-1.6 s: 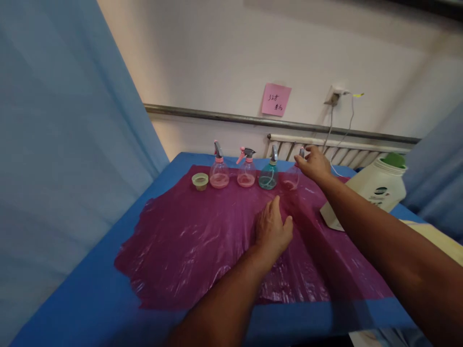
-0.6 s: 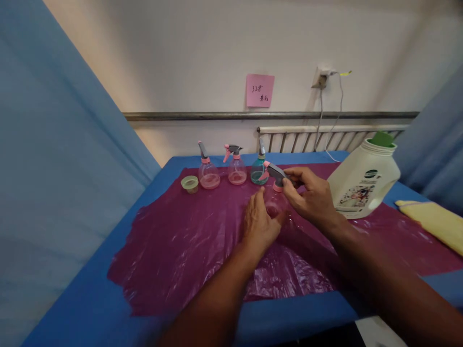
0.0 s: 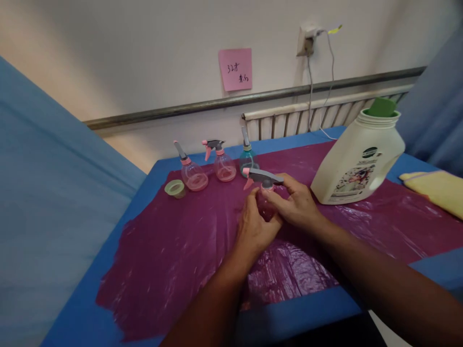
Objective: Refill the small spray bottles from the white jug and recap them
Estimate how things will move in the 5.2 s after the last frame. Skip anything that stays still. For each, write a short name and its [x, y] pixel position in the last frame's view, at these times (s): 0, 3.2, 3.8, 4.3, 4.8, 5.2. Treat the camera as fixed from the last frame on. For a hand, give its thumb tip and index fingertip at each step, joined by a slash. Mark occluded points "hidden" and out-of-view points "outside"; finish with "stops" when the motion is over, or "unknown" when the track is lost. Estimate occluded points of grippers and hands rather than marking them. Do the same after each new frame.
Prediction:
grey and pink trigger spray head with tube: [264, 178] [180, 255] stops
white jug with green spout: [360, 159] [360, 159] [360, 159] [355, 165] [350, 171] [343, 179]
left hand: [280, 211]/[264, 187] [282, 215]/[259, 189] [271, 210]/[252, 183] [271, 211]/[252, 186] [270, 213]/[252, 187] [267, 210]/[250, 182]
right hand: [266, 192]/[266, 188] [292, 221]/[283, 205] [367, 166]/[366, 162] unknown

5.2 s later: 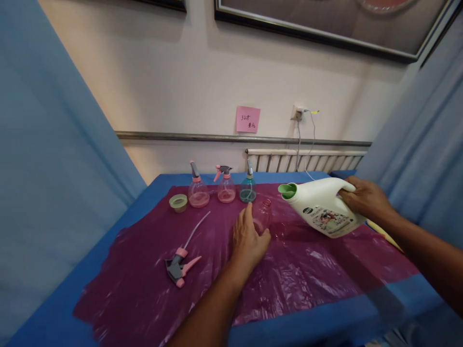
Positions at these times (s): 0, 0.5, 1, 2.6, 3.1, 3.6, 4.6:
white jug with green spout: [325, 207] [328, 207] [331, 205] [333, 200] [333, 199] stops
right hand: [337, 191]/[340, 192] [339, 188]/[343, 188] [339, 184]/[346, 184] [346, 177]/[353, 177] stops

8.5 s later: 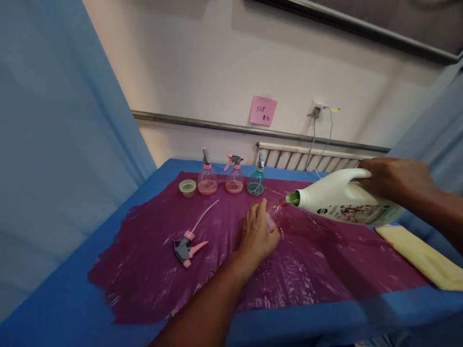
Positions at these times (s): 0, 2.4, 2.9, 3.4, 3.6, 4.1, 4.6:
clear pink spray bottle: [273, 216] [265, 223] [264, 221] [266, 219] [265, 218] [266, 215] hidden
grey and pink trigger spray head with tube: [183, 251] [178, 258] [171, 256] [307, 166] [304, 161] [274, 183] [274, 194]
left hand: [270, 229]/[265, 200] [272, 235]/[257, 206] stops
right hand: [355, 178]/[363, 178] [183, 255]/[184, 242] [175, 255]/[173, 248] [297, 168]/[299, 157] [303, 162]/[306, 159] [277, 190]/[278, 186] [277, 202]/[275, 200]

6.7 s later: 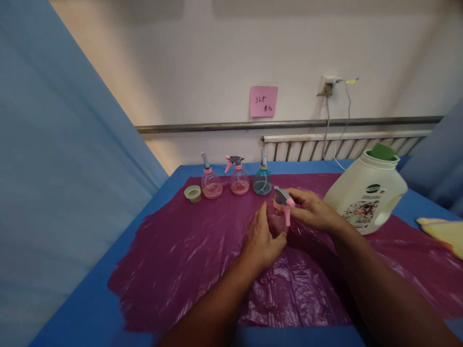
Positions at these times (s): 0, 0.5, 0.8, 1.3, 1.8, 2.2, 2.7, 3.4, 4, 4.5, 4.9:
grey and pink trigger spray head with tube: [282, 199] [277, 198] [277, 197] [274, 193] [275, 192] [277, 191] [278, 189] stops
left hand: [284, 233]/[267, 202] [284, 233]/[276, 204] [284, 233]/[274, 204] [283, 231]/[273, 209] [282, 230]/[269, 207] [281, 231]/[268, 203] [283, 231]/[271, 206] [243, 199]/[255, 192] [222, 195]/[247, 188] [209, 194]/[234, 184] [184, 196]/[215, 180]
right hand: [278, 211]/[274, 204] [270, 208]/[276, 200] [270, 210]/[270, 202] [263, 206]/[276, 204] [271, 207]/[269, 188] [274, 205]/[271, 200] [267, 205]/[278, 197] [309, 189]/[288, 190] [312, 188]/[290, 191] [317, 190]/[295, 193] [322, 190]/[298, 192]

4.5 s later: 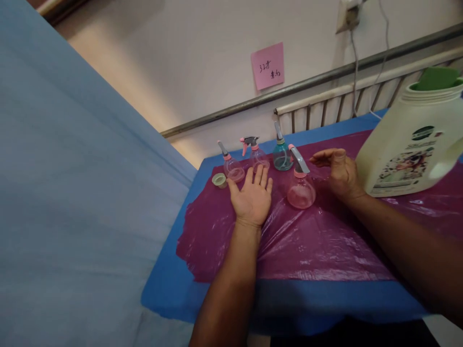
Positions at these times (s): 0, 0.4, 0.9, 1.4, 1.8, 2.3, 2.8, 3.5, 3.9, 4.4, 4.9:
left hand: [229, 176]/[250, 162] [208, 181]/[232, 162] [248, 172]/[259, 162] [273, 174]/[279, 170] [286, 195]/[269, 163] [288, 203]/[276, 168] [289, 203]/[278, 168] [308, 203]/[304, 220] [305, 203]/[308, 219] [303, 200]/[310, 198] [301, 202]/[307, 192]
right hand: [340, 150]/[315, 159] [346, 149]/[318, 157] [342, 147]/[318, 156] [345, 138]/[321, 146] [320, 157]/[325, 124] [310, 190]/[318, 155] [310, 188]/[314, 156] [311, 190]/[329, 202] [309, 190]/[324, 202] [305, 190]/[315, 200] [304, 198]/[314, 203]

